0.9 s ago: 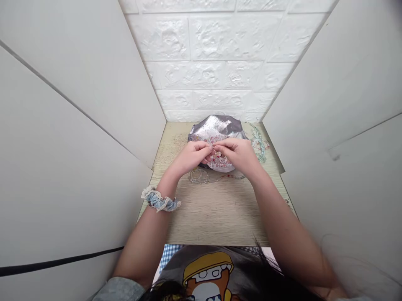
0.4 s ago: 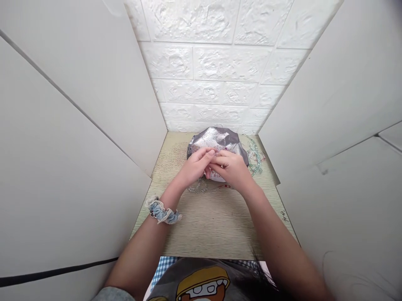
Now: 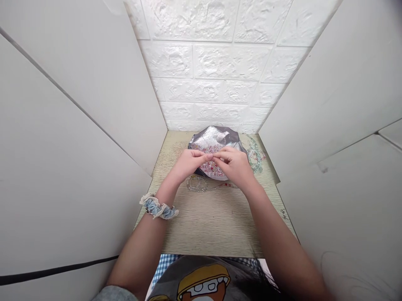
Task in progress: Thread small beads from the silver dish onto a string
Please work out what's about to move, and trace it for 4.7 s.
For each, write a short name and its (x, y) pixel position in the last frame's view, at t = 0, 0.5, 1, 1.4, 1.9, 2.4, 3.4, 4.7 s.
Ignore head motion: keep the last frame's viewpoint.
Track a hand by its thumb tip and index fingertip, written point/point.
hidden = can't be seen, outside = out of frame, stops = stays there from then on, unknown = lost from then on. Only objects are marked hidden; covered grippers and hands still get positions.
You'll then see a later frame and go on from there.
thin clear beading string: (210, 156) (202, 149) (200, 151) (207, 152) (211, 152) stops
left hand: (215, 156)/(212, 163) (204, 147)/(203, 152) (201, 154)/(196, 156) (209, 154)/(206, 158) (214, 153)/(216, 156) (214, 153)/(215, 156) (214, 154)/(216, 157) (215, 153)/(218, 160)
right hand: (215, 158)/(210, 159) (217, 164)/(216, 167) (213, 166)/(213, 169) (216, 152)/(214, 154) (217, 152)/(216, 151) (217, 152)/(215, 151) (216, 152)/(213, 151) (217, 154)/(212, 152)

